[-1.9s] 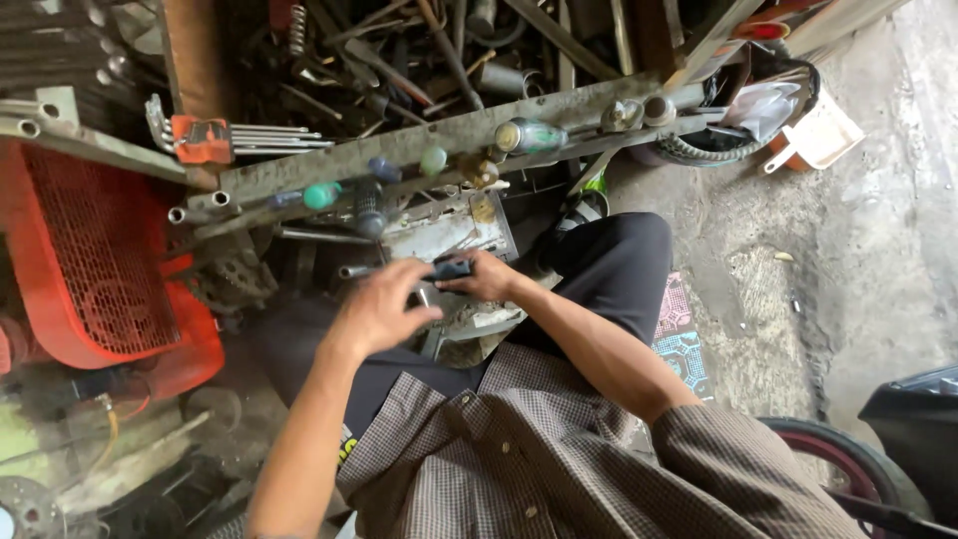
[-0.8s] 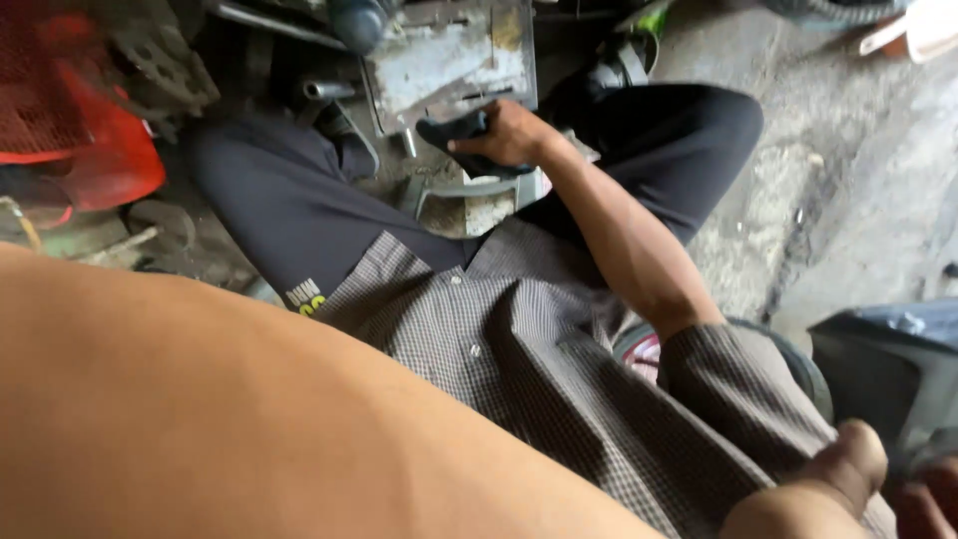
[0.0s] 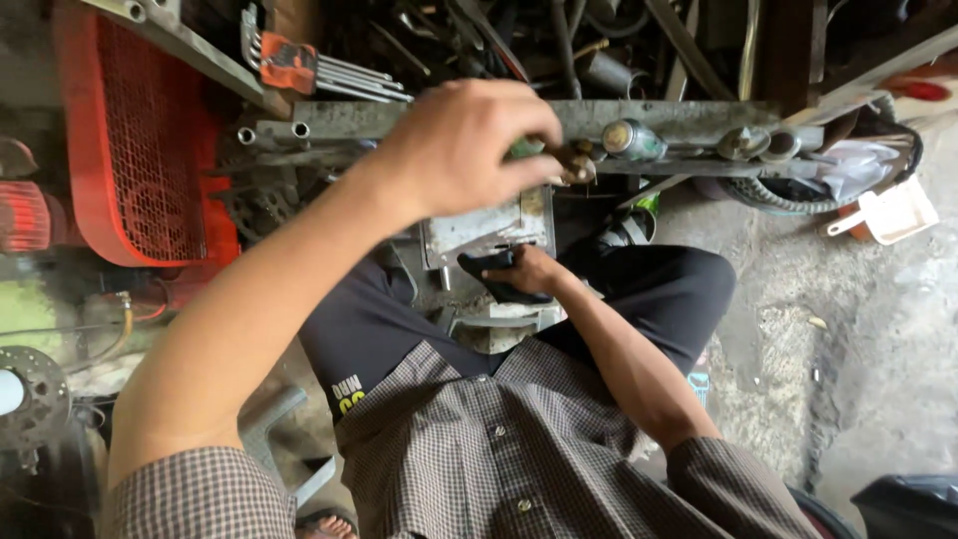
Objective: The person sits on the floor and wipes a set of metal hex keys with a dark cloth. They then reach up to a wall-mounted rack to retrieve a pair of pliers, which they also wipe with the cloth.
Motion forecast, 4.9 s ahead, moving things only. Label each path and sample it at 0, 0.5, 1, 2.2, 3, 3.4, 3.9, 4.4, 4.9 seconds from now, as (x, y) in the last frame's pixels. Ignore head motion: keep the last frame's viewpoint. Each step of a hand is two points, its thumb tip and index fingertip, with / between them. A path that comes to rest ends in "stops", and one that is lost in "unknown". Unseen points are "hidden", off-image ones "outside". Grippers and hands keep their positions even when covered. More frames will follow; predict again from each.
dark cloth: (494, 274) (494, 276) (490, 293) (468, 275) (454, 269) (444, 260) (442, 252) (439, 240) (451, 247)
left hand: (558, 176)/(551, 149) (403, 29)/(380, 16) outside outside outside outside outside outside outside
right hand: (486, 278)/(498, 270) (484, 281)/(495, 270) (476, 289)/(491, 278) (463, 279)/(468, 275) (446, 267)/(466, 254) (443, 263)/(465, 247) (438, 257)/(455, 250) (438, 253)/(449, 236) (449, 254)/(452, 243)

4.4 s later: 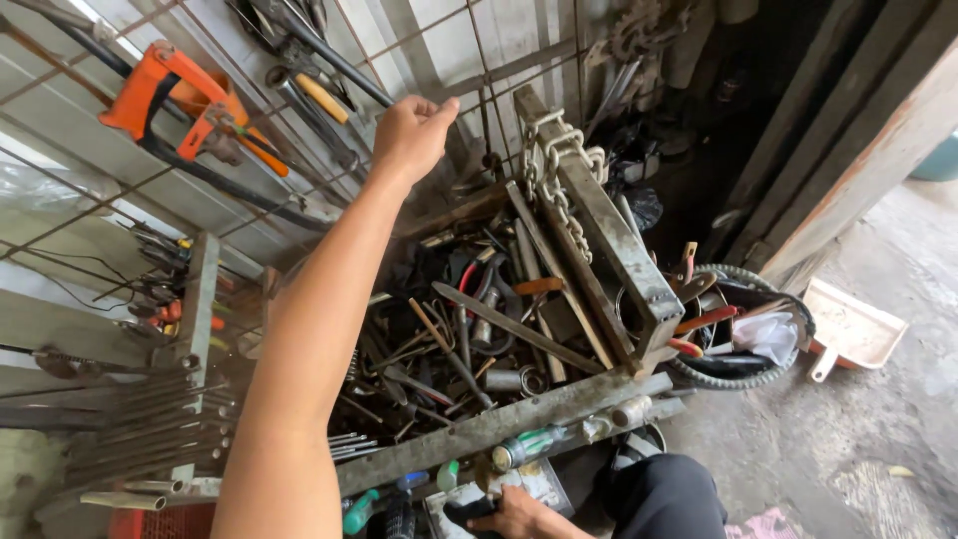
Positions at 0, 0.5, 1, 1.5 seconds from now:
dark cloth: (470, 514) (483, 517) (507, 533) (518, 517)
left hand: (458, 105)/(441, 125) (427, 106)/(417, 139) (335, 171)/(322, 194) (253, 218)/(253, 226)
right hand: (472, 530)/(478, 505) (482, 526)/(483, 510) outside/(510, 523) (506, 520)/(509, 513)

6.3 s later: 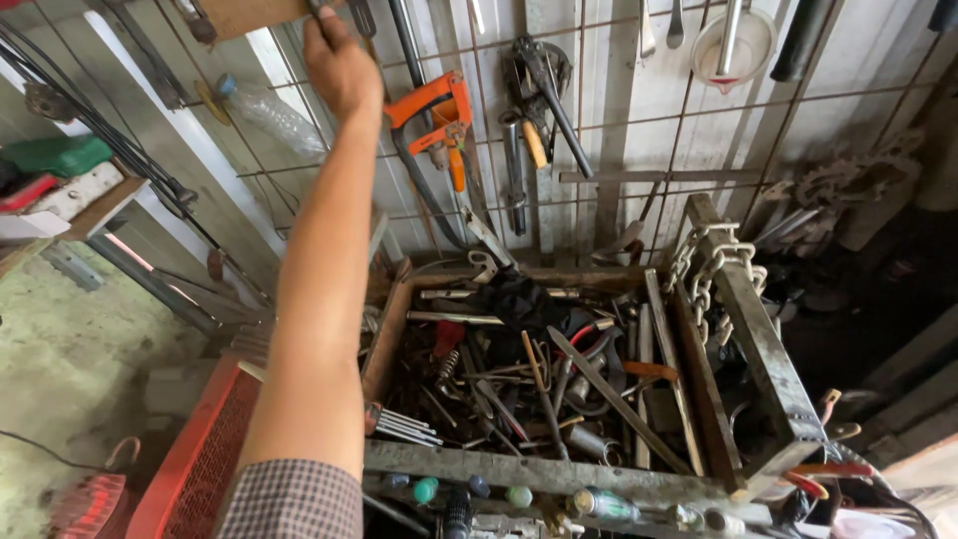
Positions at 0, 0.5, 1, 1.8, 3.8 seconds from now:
metal T-shaped tool with long rod handle: (319, 7) hidden hidden (482, 409) (460, 442)
left hand: (323, 9)/(337, 22) (307, 152)/(318, 166) (376, 295)/(375, 319) (456, 467)/(453, 491) (440, 470)/(451, 494)

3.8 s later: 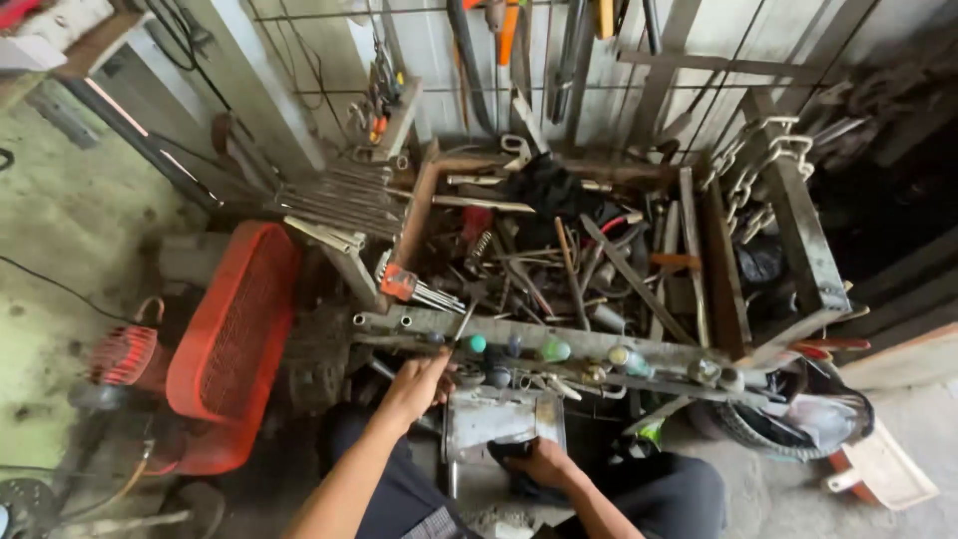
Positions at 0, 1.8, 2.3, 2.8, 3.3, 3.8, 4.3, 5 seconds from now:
dark cloth: (513, 461) hidden hidden hidden (508, 456) (452, 492) (469, 473) (489, 455)
flat slotted metal bracket: hidden outside outside outside (428, 178) (419, 442) (479, 450) (482, 493)
metal T-shaped tool with long rod handle: (463, 325) (475, 384) stops
left hand: (444, 349)/(453, 370) outside outside outside (398, 290)/(398, 287) (404, 524)/(400, 527) (464, 508)/(463, 513) (481, 503)/(478, 499)

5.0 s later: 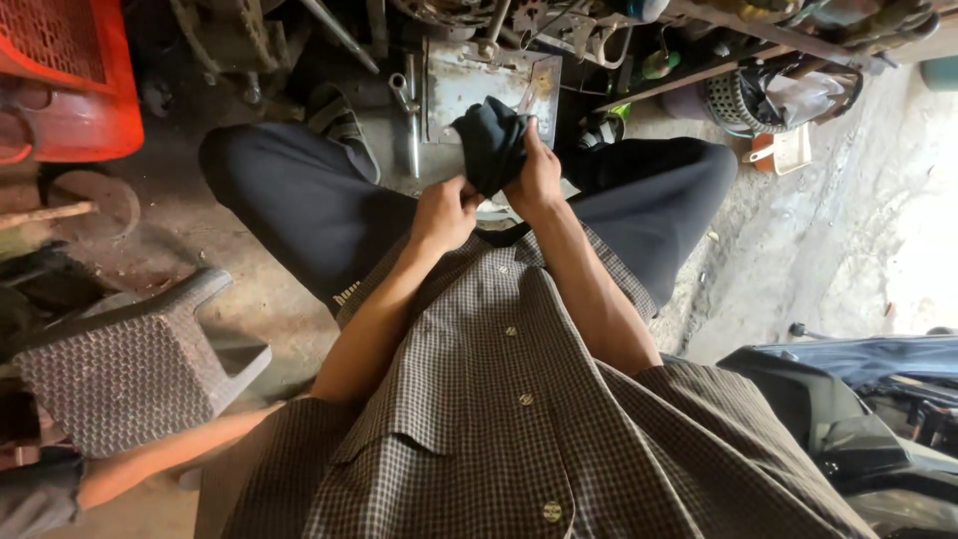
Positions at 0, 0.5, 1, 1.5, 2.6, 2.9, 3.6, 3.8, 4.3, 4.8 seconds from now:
dark cloth: (491, 144) (494, 150) (579, 117) (508, 136) (496, 158) (539, 148) (488, 170) (488, 154) (490, 162) (488, 162)
flat slotted metal bracket: (473, 189) (470, 194) (507, 152) (472, 181) (458, 134) (434, 144) (441, 139) (434, 134) (469, 146) (436, 143)
left hand: (475, 199)/(470, 194) (476, 199)/(468, 197) (466, 202)/(458, 200) (446, 203)/(449, 206) (459, 142)/(458, 162) (415, 134)/(419, 158) (446, 144)/(451, 153) (434, 139)/(441, 146) (453, 145)/(458, 151) (440, 145)/(443, 154)
right hand: (536, 119)/(495, 115) (544, 112)/(509, 122) (633, 118)/(586, 88) (502, 175)/(500, 132) (500, 145)/(511, 162) (567, 122)/(553, 150) (494, 135)/(482, 165) (482, 142)/(490, 146) (519, 120)/(491, 139) (507, 133)/(500, 151)

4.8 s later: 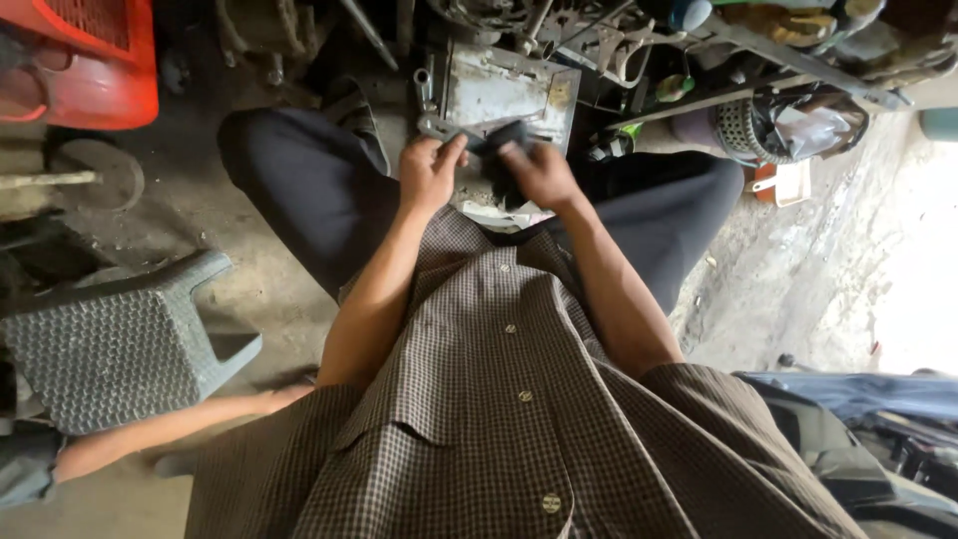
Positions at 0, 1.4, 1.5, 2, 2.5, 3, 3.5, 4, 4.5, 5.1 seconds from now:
dark cloth: (506, 159) (519, 161) (522, 158) (499, 153) (498, 145) (497, 149) (514, 143) (583, 129) (568, 140) (597, 134)
flat slotted metal bracket: (457, 135) (485, 99) (485, 99) (498, 104) (497, 97) (513, 107) (490, 173) (525, 152) (517, 159) (529, 135)
left hand: (461, 137)/(462, 147) (496, 167)/(487, 158) (490, 164)/(483, 157) (479, 170)/(479, 160) (478, 173)/(477, 162) (480, 177)/(479, 165) (482, 177)/(478, 171) (488, 188)/(487, 180) stops
right hand: (528, 131)/(518, 149) (502, 153)/(502, 154) (509, 150)/(508, 148) (508, 169)/(506, 161) (501, 165)/(505, 151) (503, 162)/(509, 150) (505, 149)/(518, 131) (560, 118)/(570, 110) (555, 126)/(556, 127) (592, 124)/(592, 111)

